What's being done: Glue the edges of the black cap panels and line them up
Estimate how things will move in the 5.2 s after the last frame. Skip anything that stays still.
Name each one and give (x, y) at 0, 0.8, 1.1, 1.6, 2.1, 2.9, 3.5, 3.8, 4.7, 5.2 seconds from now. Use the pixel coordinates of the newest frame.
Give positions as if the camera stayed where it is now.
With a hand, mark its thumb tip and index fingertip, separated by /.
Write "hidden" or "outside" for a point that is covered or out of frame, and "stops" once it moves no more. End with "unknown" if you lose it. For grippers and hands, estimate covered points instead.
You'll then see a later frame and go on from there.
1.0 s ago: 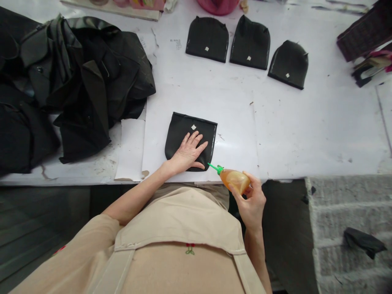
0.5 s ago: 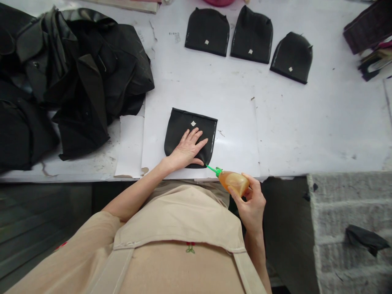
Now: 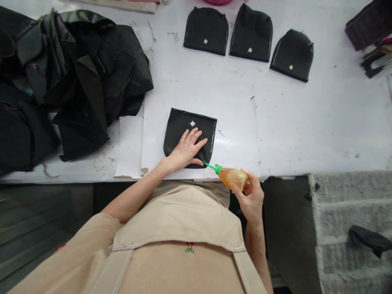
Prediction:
amber glue bottle with green nozzle: (233, 178) (235, 179) (253, 177) (239, 179) (238, 180) (236, 180) (230, 181) (227, 181) (220, 182) (218, 181)
left hand: (201, 162)/(206, 140) (201, 162)/(206, 140) (208, 155)/(209, 135) (210, 153)/(210, 133) (212, 152)/(211, 132) (203, 152)/(205, 137) (201, 151)/(203, 139) (202, 149)/(204, 139) (194, 154)/(200, 148) (194, 157)/(199, 149)
right hand: (230, 184)/(240, 172) (234, 183)/(244, 172) (254, 179)/(255, 174) (235, 185)/(250, 176) (233, 187)/(248, 178) (231, 185)/(246, 177) (225, 187)/(239, 177) (222, 187)/(237, 176) (216, 188)/(229, 176) (213, 187)/(226, 176)

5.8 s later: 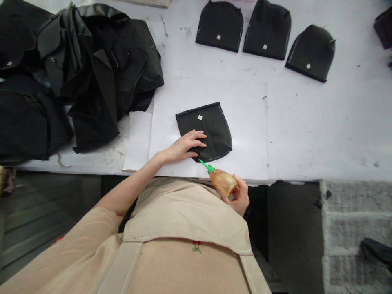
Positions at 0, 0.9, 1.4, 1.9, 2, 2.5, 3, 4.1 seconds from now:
amber glue bottle with green nozzle: (223, 181) (222, 184) (233, 182) (235, 184) (237, 185) (249, 182) (242, 177) (237, 178)
left hand: (199, 154)/(206, 149) (198, 154)/(206, 149) (199, 153)/(206, 149) (199, 154)/(207, 149) (200, 154)/(207, 148) (219, 148)/(215, 139) (218, 149)/(215, 140) (214, 148)/(214, 139)
right hand: (217, 187)/(232, 177) (217, 190)/(231, 178) (226, 188)/(244, 180) (231, 188)/(245, 180) (238, 188)/(244, 180) (245, 187)/(262, 182) (235, 182)/(253, 177) (229, 182)/(247, 177)

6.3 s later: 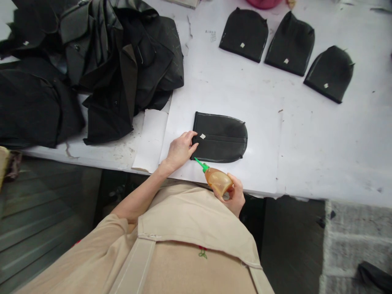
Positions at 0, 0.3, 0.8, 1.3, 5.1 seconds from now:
amber glue bottle with green nozzle: (218, 180) (219, 176) (276, 183) (303, 193) hidden
black cap panel with white sticker: (219, 137) (219, 138) (215, 146) (221, 145) (245, 42)
left hand: (195, 145)/(197, 137) (195, 145)/(196, 138) (198, 134)/(192, 138) (214, 133)/(210, 127) (206, 153)/(210, 154)
right hand: (212, 188)/(225, 176) (217, 181)/(227, 172) (287, 185)/(280, 178) (311, 198)/(306, 194) unknown

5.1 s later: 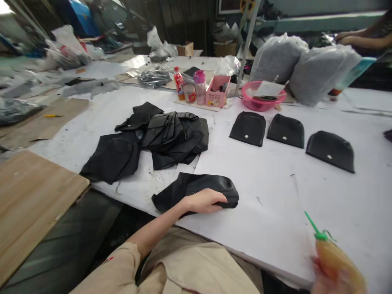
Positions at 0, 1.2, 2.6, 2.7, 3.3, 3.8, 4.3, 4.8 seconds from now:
amber glue bottle with green nozzle: hidden (264, 216) (284, 238) (284, 239) (291, 241) (293, 243) (260, 212) (252, 206)
black cap panel with white sticker: (196, 191) (210, 203) (231, 203) (231, 195) (234, 173) (223, 200) (224, 201) (227, 203)
left hand: (221, 207)/(225, 208) (172, 197)/(178, 185) (205, 192)/(202, 196) (210, 196)/(205, 198) (217, 177)/(219, 178) (236, 176)/(230, 177) (211, 186)/(207, 181) (213, 194)/(208, 194)

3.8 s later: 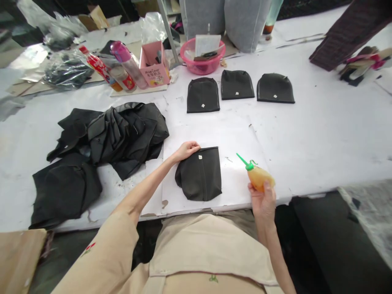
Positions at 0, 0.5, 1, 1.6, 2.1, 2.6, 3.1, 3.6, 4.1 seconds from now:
amber glue bottle with green nozzle: (260, 178) (230, 168) (223, 167) (219, 164) (250, 168) (243, 160) (241, 157) (241, 156) (244, 164)
left hand: (202, 147)/(199, 150) (185, 167)/(181, 164) (189, 173)/(185, 175) (200, 173)/(202, 170) (217, 186)/(216, 161) (218, 186)/(217, 154) stops
right hand: (265, 179)/(262, 176) (233, 167)/(230, 165) (226, 166)/(224, 163) (223, 163)/(221, 162) (252, 169)/(255, 169) (239, 162)/(250, 155) (237, 159)/(247, 151) (236, 158)/(246, 150) (239, 166)/(249, 157)

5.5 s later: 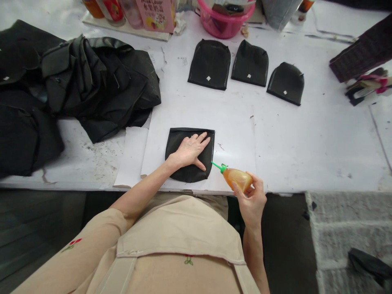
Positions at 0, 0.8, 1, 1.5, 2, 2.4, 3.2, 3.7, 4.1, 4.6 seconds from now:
amber glue bottle with green nozzle: (237, 179) (236, 187) (235, 189) (234, 195) (235, 193) (249, 191) (234, 192) (235, 195) (236, 194) (233, 196)
left hand: (204, 169)/(210, 140) (203, 173)/(202, 172) (204, 173)/(203, 172) (203, 172)/(201, 173) (202, 173)/(202, 172) (207, 169)/(208, 164) (210, 167)/(211, 162) stops
right hand: (233, 183)/(245, 174) (232, 191)/(244, 181) (232, 194)/(243, 184) (231, 199)/(242, 187) (233, 198)/(242, 186) (248, 195)/(257, 188) (230, 198)/(244, 189) (230, 201)/(245, 191) (230, 199)/(246, 192) (227, 202)/(242, 193)

